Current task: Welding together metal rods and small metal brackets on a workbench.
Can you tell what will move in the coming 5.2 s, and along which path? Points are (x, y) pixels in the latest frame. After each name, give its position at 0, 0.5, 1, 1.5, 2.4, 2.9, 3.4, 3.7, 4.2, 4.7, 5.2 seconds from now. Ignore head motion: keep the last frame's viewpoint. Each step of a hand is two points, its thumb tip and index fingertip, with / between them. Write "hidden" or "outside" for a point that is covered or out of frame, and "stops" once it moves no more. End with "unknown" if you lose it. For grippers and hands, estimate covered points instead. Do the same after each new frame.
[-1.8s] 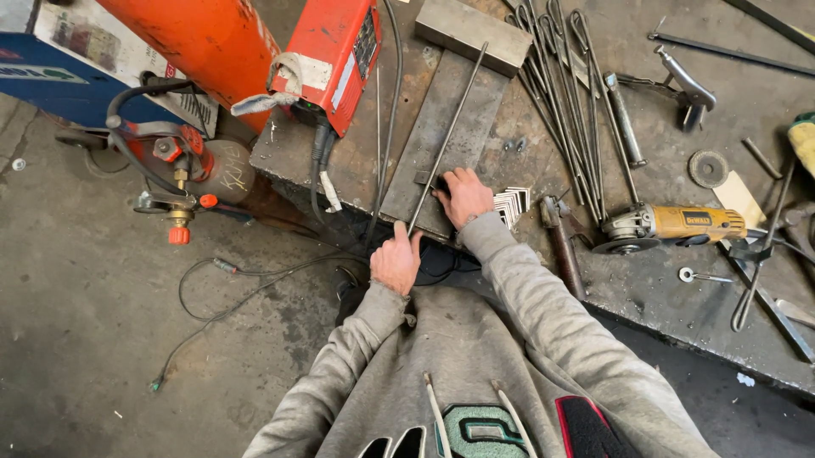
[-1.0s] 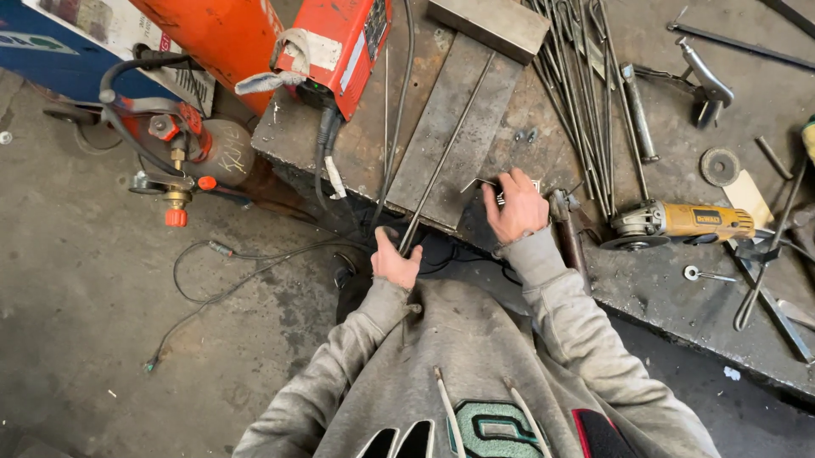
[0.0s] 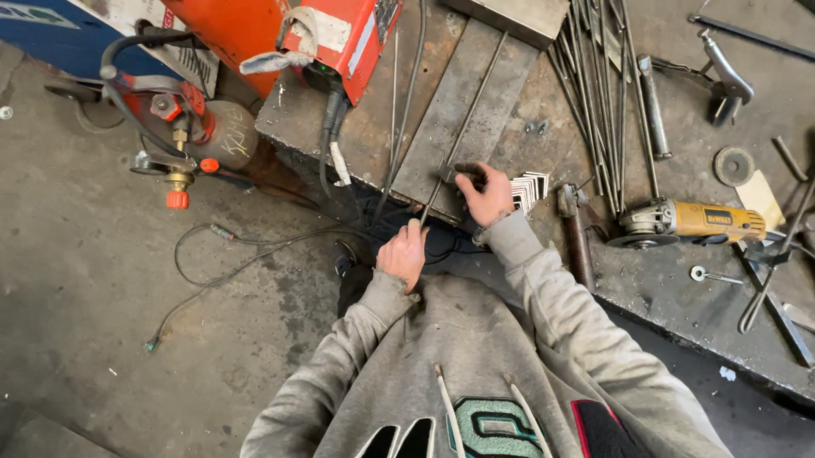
small metal angle bracket: (450, 173) (443, 167) (445, 169) (448, 167) (453, 168) (464, 169) (476, 174) (476, 172) (458, 170) (463, 168) (483, 169)
left hand: (427, 231)/(415, 234) (428, 228)/(416, 231) (427, 229)/(417, 228) (429, 229)/(417, 228) (420, 221)/(414, 226) (421, 229)/(409, 231) (423, 229)/(422, 241) (427, 228)/(425, 244) (423, 215)/(413, 221) (418, 218)/(425, 237) (423, 224)/(430, 242)
right hand: (458, 179)/(457, 171) (450, 179)/(456, 162) (452, 179)/(457, 164) (455, 178)/(460, 160) (455, 186)/(460, 161) (451, 174)/(462, 167) (480, 173)/(485, 171) (483, 173)/(486, 170) (469, 176)/(471, 163) (461, 177)/(474, 162) (470, 168)/(480, 166)

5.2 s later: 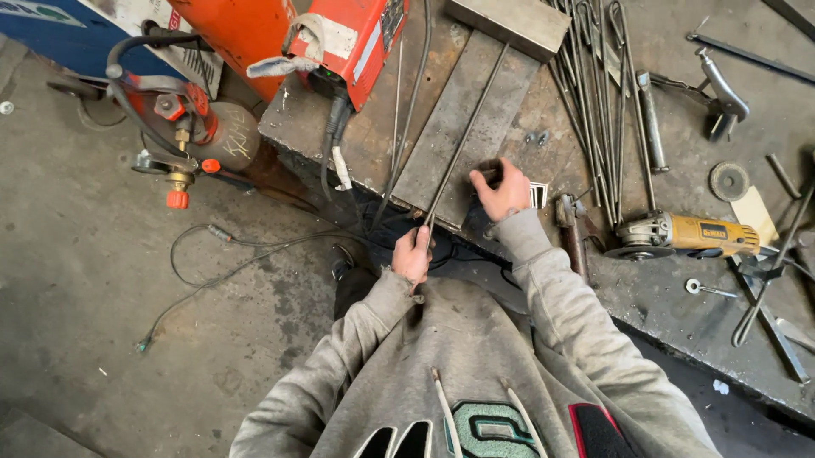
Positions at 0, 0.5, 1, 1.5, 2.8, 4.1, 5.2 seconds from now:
small metal angle bracket: (486, 174) (468, 171) (460, 175) (459, 174) (458, 181) stops
right hand: (473, 173)/(484, 171) (462, 176)/(470, 168) (457, 186)/(465, 176) (462, 181)/(464, 170) (457, 171)/(459, 174) stops

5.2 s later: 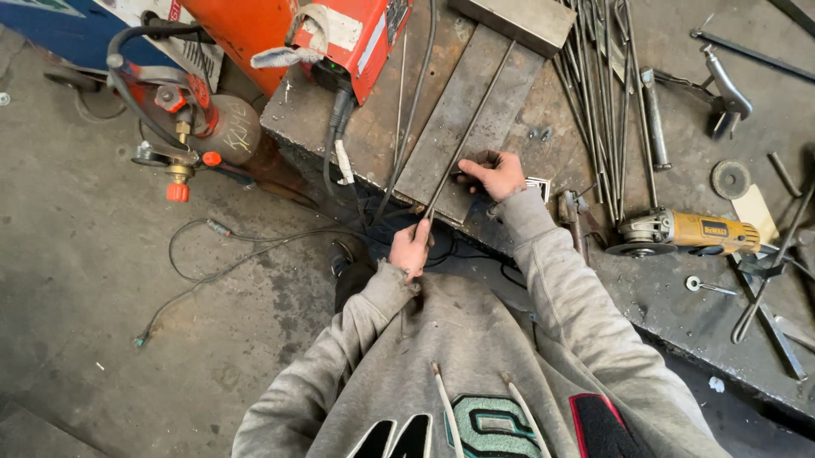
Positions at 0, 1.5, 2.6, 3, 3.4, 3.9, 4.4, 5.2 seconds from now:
long steel rod with looped end: (467, 136) (471, 142) (476, 121) (480, 118) stops
small metal angle bracket: (460, 174) (459, 151) (459, 143) (461, 143) (468, 149) stops
left hand: (425, 220)/(428, 243) (435, 226)/(419, 235) (438, 220)/(425, 223) (441, 217)/(427, 214) stops
right hand: (462, 163)/(464, 165) (465, 164)/(477, 147) (466, 156)/(478, 140) (466, 160)/(479, 143) (478, 205)/(493, 191) (498, 262)/(510, 250) (518, 278)/(530, 267) (513, 277)/(528, 268)

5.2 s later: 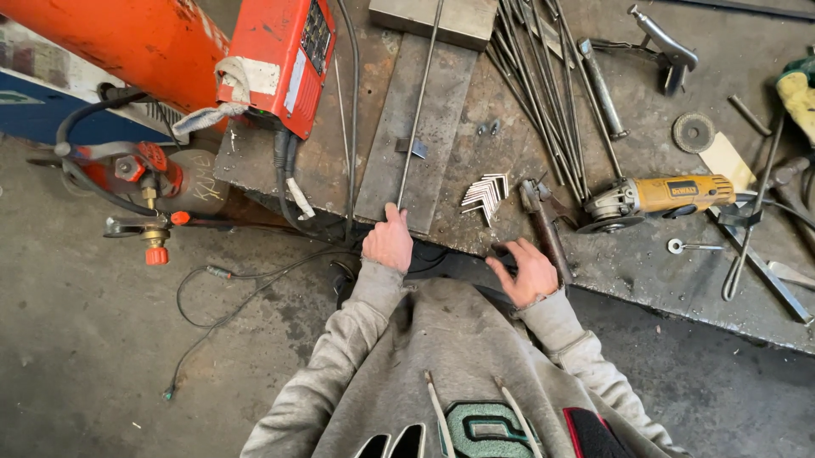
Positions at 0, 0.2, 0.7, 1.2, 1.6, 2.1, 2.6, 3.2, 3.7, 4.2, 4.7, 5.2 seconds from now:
long steel rod with looped end: (419, 104) (420, 104) (402, 102) (404, 101) (416, 95) (411, 90) (411, 91) stops
welding electrode holder: (544, 226) (544, 226) (544, 226) (544, 226) (544, 226) (544, 226) (544, 226) (540, 223) (536, 223) (538, 226) (486, 202) (455, 199)
left hand: (406, 212)/(392, 217) (407, 213)/(389, 213) (378, 194)/(362, 202) (377, 193)/(362, 198) (397, 199)/(382, 204) stops
right hand: (489, 259)/(503, 246) (489, 260)/(504, 247) (456, 266)/(467, 249) (430, 279)/(437, 261) (444, 277)/(451, 261) (450, 274)/(459, 258) (468, 268)/(481, 254) (523, 242)/(541, 229) (528, 246)/(553, 230) (528, 250)/(531, 241) (477, 221)/(471, 209) (452, 209)/(455, 194)

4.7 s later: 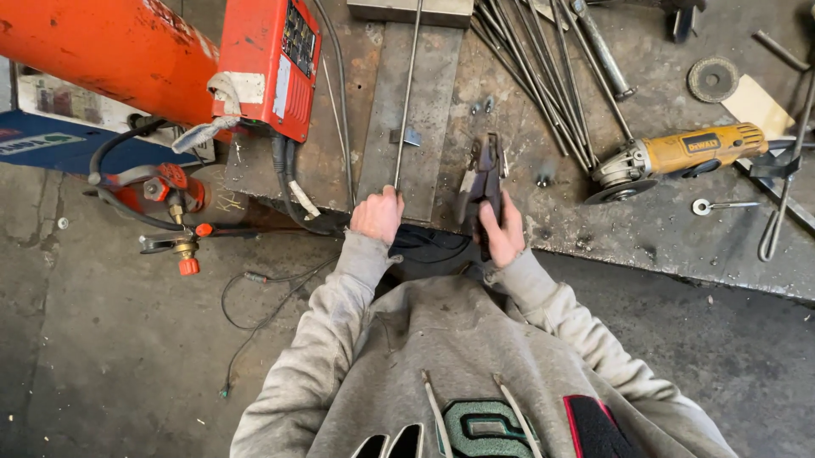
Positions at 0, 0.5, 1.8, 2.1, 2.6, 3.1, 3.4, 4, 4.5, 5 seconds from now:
welding electrode holder: (485, 186) (460, 185) (438, 169) (435, 168) stops
right hand: (484, 205)/(478, 193) (461, 195)/(465, 179) (440, 182)/(446, 174) (437, 182)/(444, 173) (436, 182)/(445, 175) (435, 182)/(444, 176) (432, 181)/(439, 177) stops

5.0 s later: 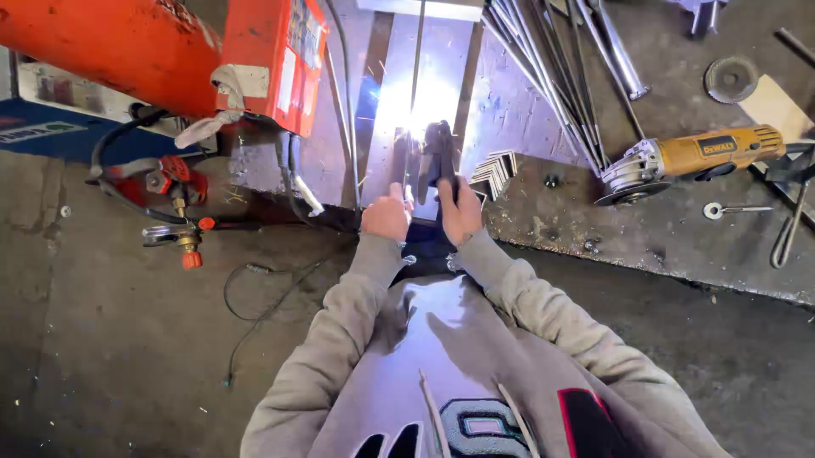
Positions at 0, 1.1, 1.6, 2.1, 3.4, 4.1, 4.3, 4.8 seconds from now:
long steel rod with looped end: (414, 92) (414, 92) (416, 92) (417, 94) (416, 94) (404, 100) (396, 101) (388, 98)
small metal angle bracket: (413, 132) (413, 132) (413, 132) (413, 132) (413, 132) (411, 133) (402, 130) (389, 126)
welding electrode holder: (439, 167) (437, 167) (441, 167) (458, 169) (495, 180) (520, 185) (525, 184) (533, 187)
left hand: (410, 199)/(397, 196) (410, 191)/(398, 199) (412, 193)/(399, 198) (413, 192)/(399, 200) (416, 193)/(403, 202) (392, 188)/(387, 205) (378, 185)/(390, 202) (360, 182)/(390, 194)
right hand: (442, 182)/(444, 182) (441, 181)/(444, 183) (444, 179)/(442, 186) (461, 177)/(454, 179) (502, 187)/(486, 187) (527, 192)/(506, 193) (533, 192)/(512, 195) (541, 196)/(519, 200)

